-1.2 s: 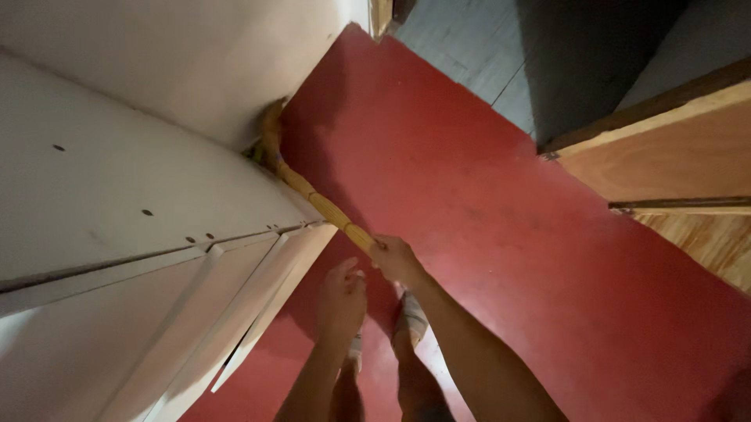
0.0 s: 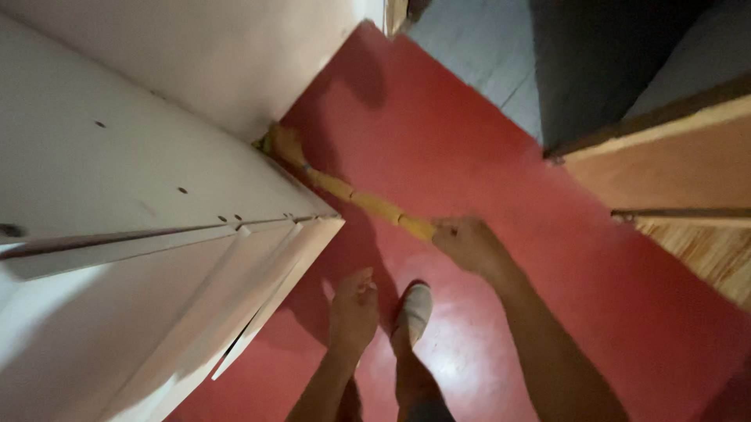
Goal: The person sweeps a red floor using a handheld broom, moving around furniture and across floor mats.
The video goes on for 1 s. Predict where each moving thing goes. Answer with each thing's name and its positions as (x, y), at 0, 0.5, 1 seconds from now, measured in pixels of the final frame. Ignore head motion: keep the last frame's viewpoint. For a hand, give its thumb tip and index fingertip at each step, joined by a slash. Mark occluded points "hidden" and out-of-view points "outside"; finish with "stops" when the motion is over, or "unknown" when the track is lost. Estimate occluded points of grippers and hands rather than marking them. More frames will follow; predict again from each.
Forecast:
yellow handheld broom: (346, 192) (419, 206) (497, 124)
left hand: (370, 285)/(368, 268) (433, 255)/(428, 241) (464, 206)/(464, 201)
right hand: (436, 236)/(435, 223) (511, 273)/(505, 255) (573, 199)/(566, 192)

